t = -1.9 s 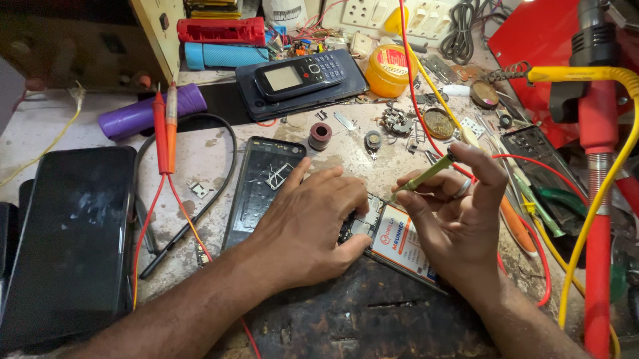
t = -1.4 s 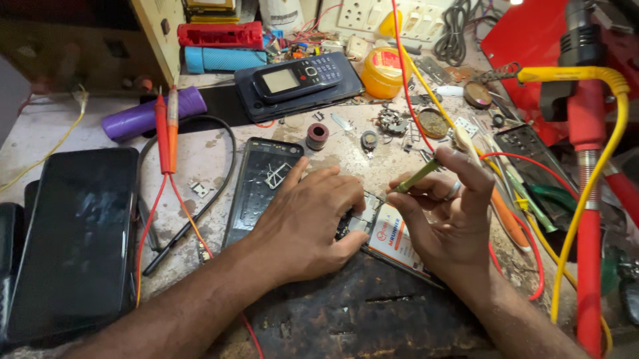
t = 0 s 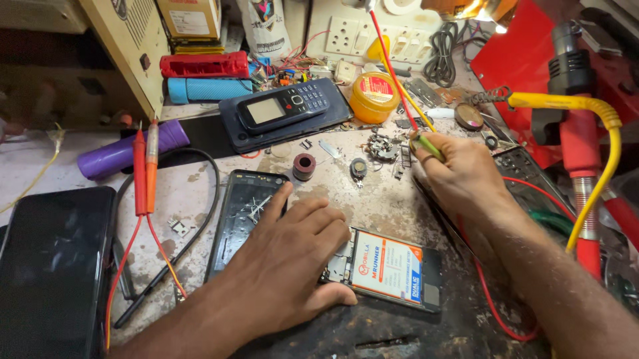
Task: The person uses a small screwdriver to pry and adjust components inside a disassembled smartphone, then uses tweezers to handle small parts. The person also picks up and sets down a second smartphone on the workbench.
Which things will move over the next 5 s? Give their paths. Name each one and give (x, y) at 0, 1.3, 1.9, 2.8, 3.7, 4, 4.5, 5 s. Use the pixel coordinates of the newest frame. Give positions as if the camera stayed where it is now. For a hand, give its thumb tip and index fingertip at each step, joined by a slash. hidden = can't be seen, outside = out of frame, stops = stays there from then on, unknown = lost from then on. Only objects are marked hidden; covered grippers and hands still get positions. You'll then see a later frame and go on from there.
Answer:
green screwdriver: (429, 147) (499, 149) (472, 159) (458, 156) (444, 156) (430, 163) (437, 166) (439, 158)
left hand: (350, 305)/(343, 229) (360, 301)/(345, 212) (355, 297)/(346, 210) (341, 301)/(327, 205) (333, 301)/(328, 205) (332, 304)/(326, 219) (330, 301)/(323, 213) (334, 300)/(330, 213)
right hand: (418, 153)/(416, 152) (477, 157)/(468, 159) (461, 171)/(462, 168) (451, 161)/(459, 160) (451, 163)/(450, 149) (436, 171)/(441, 159) (442, 176)/(443, 163) (441, 165)/(446, 152)

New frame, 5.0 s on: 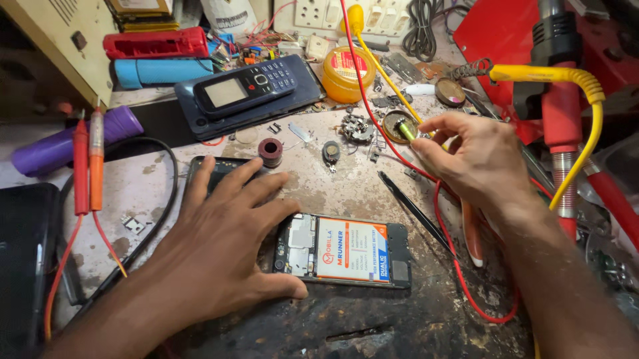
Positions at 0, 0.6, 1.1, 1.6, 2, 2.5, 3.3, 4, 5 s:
green screwdriver: (415, 139) (426, 178) stops
white smartphone with exposed battery: (341, 249) (344, 224) (310, 215) (390, 207) (361, 241) (379, 260) (381, 238) (291, 184) (288, 181)
SIM card tray: (229, 197) (229, 197) (229, 197) (229, 197) (229, 197) (233, 193) (269, 232) (305, 270) (305, 270)
red charging cable: (405, 162) (405, 162) (405, 162) (405, 162) (405, 162) (405, 162) (405, 162) (495, 183) (496, 136)
left hand: (301, 293)/(296, 202) (333, 267)/(293, 145) (309, 209)/(299, 170) (163, 123)/(145, 71) (227, 220)/(194, 210) (211, 208)/(203, 206) (341, 273)/(321, 242) (311, 208)/(315, 169) (304, 203)/(305, 171)
right hand: (417, 146)/(423, 131) (362, 218)/(351, 213) (338, 232)/(315, 207) (402, 214)/(389, 191) (374, 251)/(383, 226) (388, 272)/(408, 250) (399, 242)/(407, 218) (513, 205)/(510, 188) (524, 142)/(523, 135)

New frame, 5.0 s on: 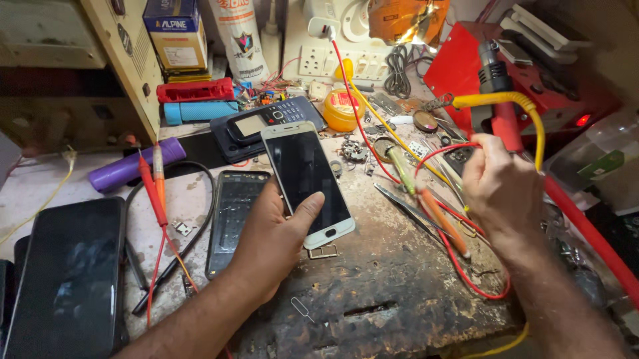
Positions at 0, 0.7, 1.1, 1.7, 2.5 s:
white smartphone with exposed battery: (308, 183) (252, 152) (247, 150) (251, 150) (241, 141)
red charging cable: (454, 147) (405, 145) (428, 203) (417, 197) (411, 195)
left hand: (321, 197)/(318, 176) (280, 172)/(264, 144) (262, 158)/(266, 144) (266, 162)/(266, 144) (275, 168)/(265, 149)
right hand: (476, 150)/(476, 146) (402, 126)/(381, 105) (339, 186)/(330, 161) (320, 198)/(318, 179) (329, 188)/(316, 204)

